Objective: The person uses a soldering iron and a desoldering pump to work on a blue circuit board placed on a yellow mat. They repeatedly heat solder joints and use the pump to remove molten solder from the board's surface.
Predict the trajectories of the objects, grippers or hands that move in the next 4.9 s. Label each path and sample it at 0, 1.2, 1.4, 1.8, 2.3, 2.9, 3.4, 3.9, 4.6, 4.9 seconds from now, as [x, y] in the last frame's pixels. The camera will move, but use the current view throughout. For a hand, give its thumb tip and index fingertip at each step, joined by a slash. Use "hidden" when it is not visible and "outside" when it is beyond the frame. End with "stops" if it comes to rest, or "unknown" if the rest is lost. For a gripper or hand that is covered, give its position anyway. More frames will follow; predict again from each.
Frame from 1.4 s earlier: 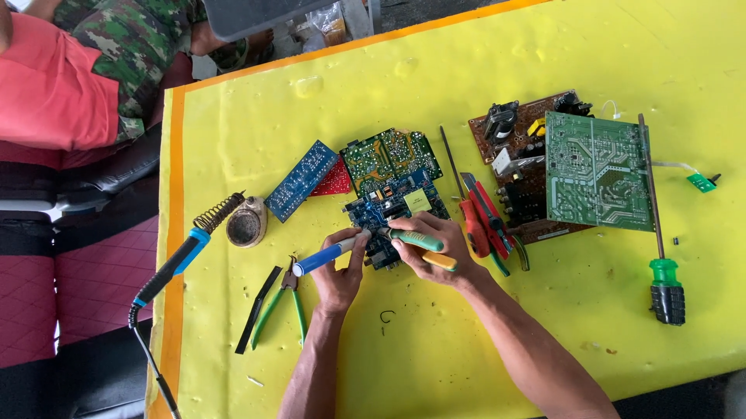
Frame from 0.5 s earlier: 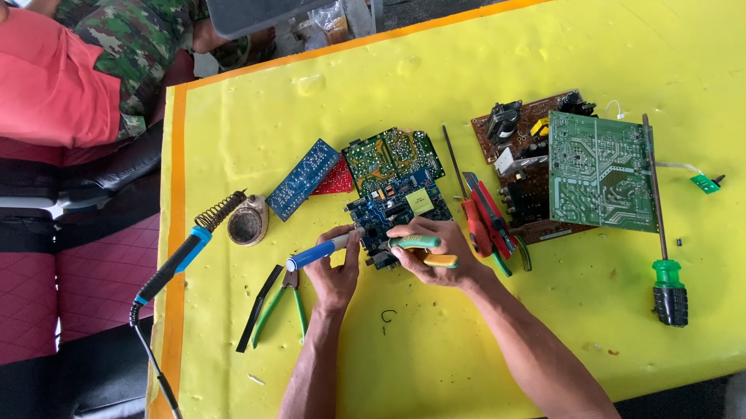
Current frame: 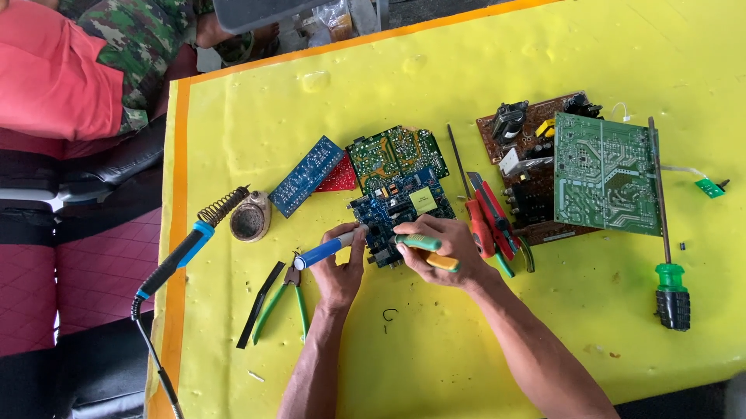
blue and white pen-shaped tool: [329, 248] [322, 248] [326, 248] [331, 247] [330, 247] [333, 250] [335, 250] [343, 254] [342, 252] [349, 259]
pliers with green and orange handles: [421, 249] [424, 247] [423, 247] [423, 249] [423, 248] [423, 248] [434, 240] [465, 221] [472, 213] [467, 216]
left hand: [364, 232]/[357, 226] [359, 235]/[353, 228] [361, 236]/[356, 229] [369, 239]/[364, 235] [369, 243]/[365, 238] [375, 248]/[371, 241] [374, 247]/[370, 241] [382, 248]/[377, 238] [383, 247]/[379, 240] [388, 251]/[382, 243]
right hand: [400, 243]/[394, 231] [402, 245]/[398, 235] [401, 243]/[398, 232] [401, 243]/[397, 232] [402, 245]/[397, 235] [401, 243]/[396, 233] [410, 235]/[406, 222] [442, 226]/[437, 212] [451, 214]/[448, 203] [446, 217]/[444, 207]

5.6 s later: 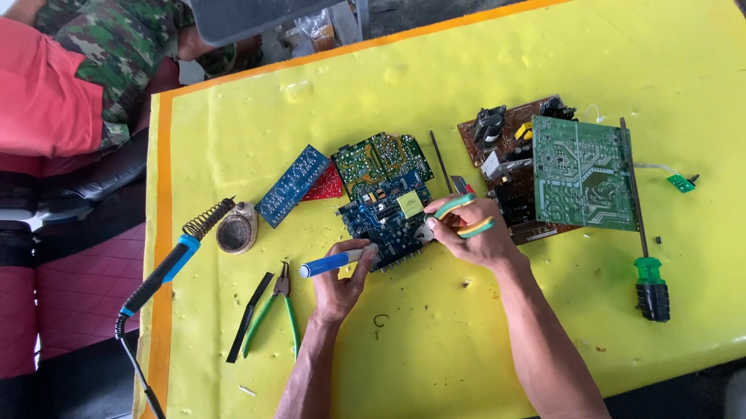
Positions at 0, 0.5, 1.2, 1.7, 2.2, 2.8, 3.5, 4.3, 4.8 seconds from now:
blue and white pen-shaped tool: [336, 261] [339, 260] [333, 255] [333, 262] [318, 261] [319, 258] [333, 259] [328, 259] [335, 258]
pliers with green and orange handles: [451, 221] [448, 219] [443, 222] [452, 219] [465, 202] stops
left hand: [374, 254]/[368, 245] [375, 255]/[369, 244] [368, 251]/[362, 243] [371, 254]/[365, 245] [355, 240]/[347, 233] [355, 238]/[348, 229] [364, 236]/[358, 225] stops
right hand: [430, 223]/[427, 211] [423, 223]/[421, 213] [422, 223]/[419, 212] [430, 220]/[428, 209] [447, 194]/[447, 179] stops

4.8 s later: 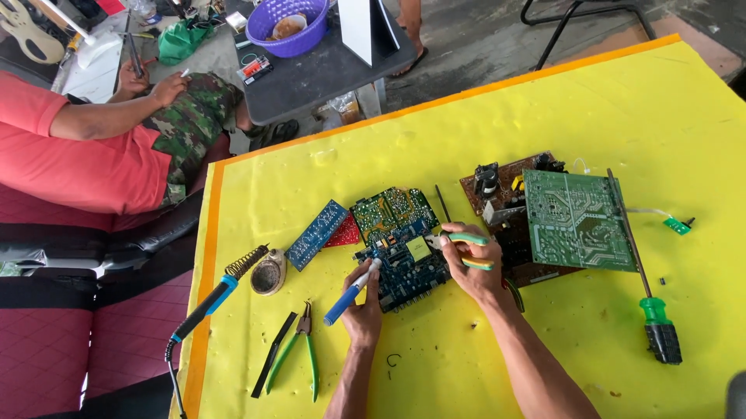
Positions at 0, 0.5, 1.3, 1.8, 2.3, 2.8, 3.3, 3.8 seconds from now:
pliers with green and orange handles: [460, 247] [464, 245] [426, 250] [433, 256] [432, 259] [436, 255] [436, 261] [441, 263]
right hand: [443, 239]/[444, 225] [447, 237]/[446, 227] [407, 246]/[407, 235] [417, 249]/[414, 237] [415, 250]/[414, 238] [419, 246]/[417, 235] [419, 252]/[418, 239] [422, 255]/[422, 243]

